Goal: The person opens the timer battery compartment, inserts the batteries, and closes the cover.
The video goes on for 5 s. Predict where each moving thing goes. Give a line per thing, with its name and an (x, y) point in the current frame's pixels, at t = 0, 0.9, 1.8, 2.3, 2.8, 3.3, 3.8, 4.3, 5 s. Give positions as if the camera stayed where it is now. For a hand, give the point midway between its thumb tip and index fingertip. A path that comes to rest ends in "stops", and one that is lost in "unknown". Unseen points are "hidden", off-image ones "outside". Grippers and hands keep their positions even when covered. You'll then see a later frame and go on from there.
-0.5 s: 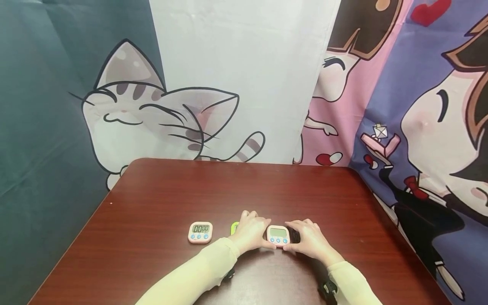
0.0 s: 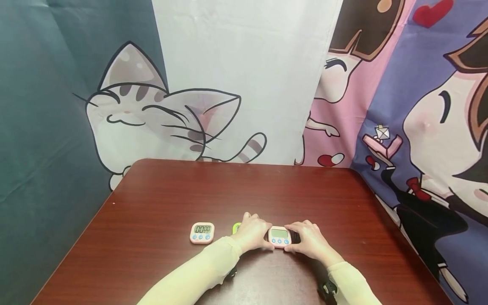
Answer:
pink digital timer: (280, 236) (279, 237) (278, 234) (273, 233) (267, 233) (267, 235) stops
left hand: (270, 244) (272, 245) (272, 239) (267, 234) (262, 237) stops
right hand: (284, 240) (284, 240) (283, 237) (278, 236) (272, 233) (272, 230) (269, 233) stops

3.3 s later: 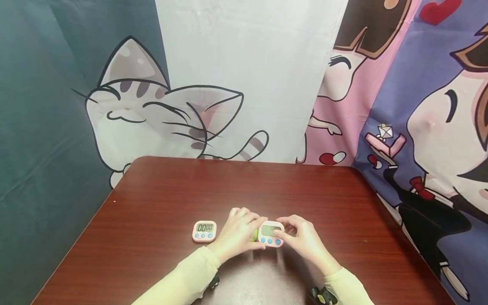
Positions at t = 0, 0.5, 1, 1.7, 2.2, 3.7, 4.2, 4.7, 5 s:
pink digital timer: (271, 234) (269, 236) (270, 237) (270, 236) (270, 233) (263, 231) (262, 229) stops
left hand: (266, 235) (265, 236) (265, 236) (265, 234) (259, 223) (263, 231) (260, 230) stops
right hand: (275, 229) (273, 232) (271, 235) (271, 233) (271, 232) (267, 234) (264, 236) (260, 235) (257, 239)

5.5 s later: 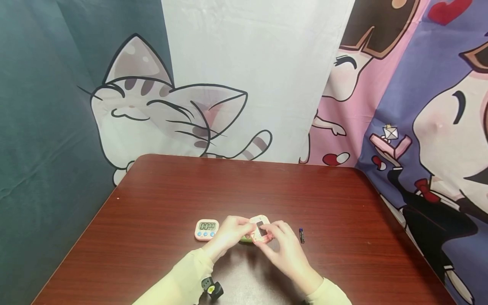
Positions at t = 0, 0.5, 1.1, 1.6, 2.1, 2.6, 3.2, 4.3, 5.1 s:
pink digital timer: (260, 230) (256, 233) (256, 239) (256, 242) (256, 245) (257, 247) stops
left hand: (255, 230) (251, 232) (251, 237) (251, 241) (257, 243) (256, 245) stops
right hand: (260, 237) (265, 234) (262, 245) (263, 249) (262, 252) (263, 254) stops

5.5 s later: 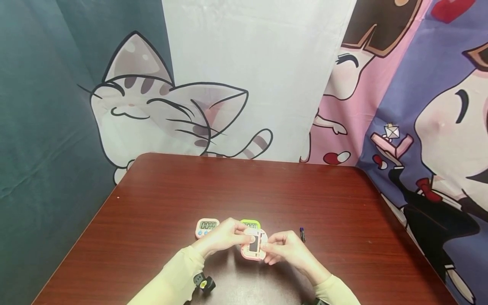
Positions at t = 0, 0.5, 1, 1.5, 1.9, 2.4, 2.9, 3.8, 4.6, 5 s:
pink battery cover: (264, 245) (266, 245) (274, 245) (280, 267) (281, 270) stops
right hand: (261, 251) (265, 243) (271, 242) (275, 264) (277, 268) (276, 269) (276, 263) (300, 234) stops

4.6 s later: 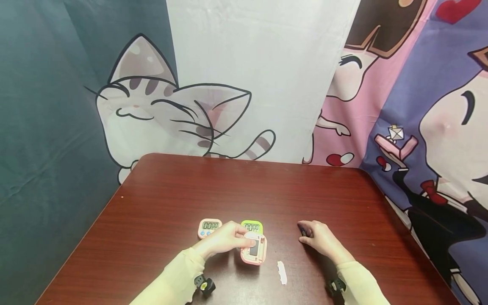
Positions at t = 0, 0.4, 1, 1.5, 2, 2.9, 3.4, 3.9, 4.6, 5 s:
black and purple battery: (304, 234) (303, 232) (299, 228) (287, 229) (273, 236) (262, 244) (260, 245) (259, 244) (260, 246) (259, 249)
right hand: (300, 233) (301, 234) (297, 227) (286, 227) (272, 237) (262, 252) (259, 257) (254, 258) (258, 251) (257, 248)

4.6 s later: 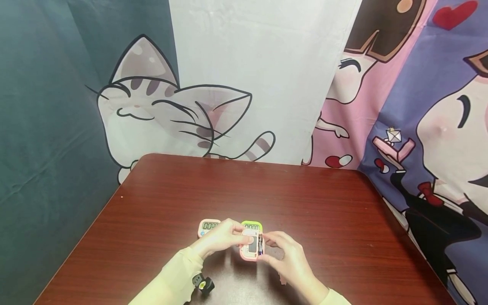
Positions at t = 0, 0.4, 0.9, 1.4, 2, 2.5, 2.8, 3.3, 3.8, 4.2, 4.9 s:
pink battery cover: (283, 280) (283, 280) (283, 280) (283, 280) (283, 280) (283, 280) (283, 280) (283, 280) (283, 280) (281, 272) (280, 269)
right hand: (259, 251) (258, 248) (258, 250) (258, 251) (259, 250) (261, 250) (261, 249) (263, 244) (277, 260) (280, 270) (283, 275)

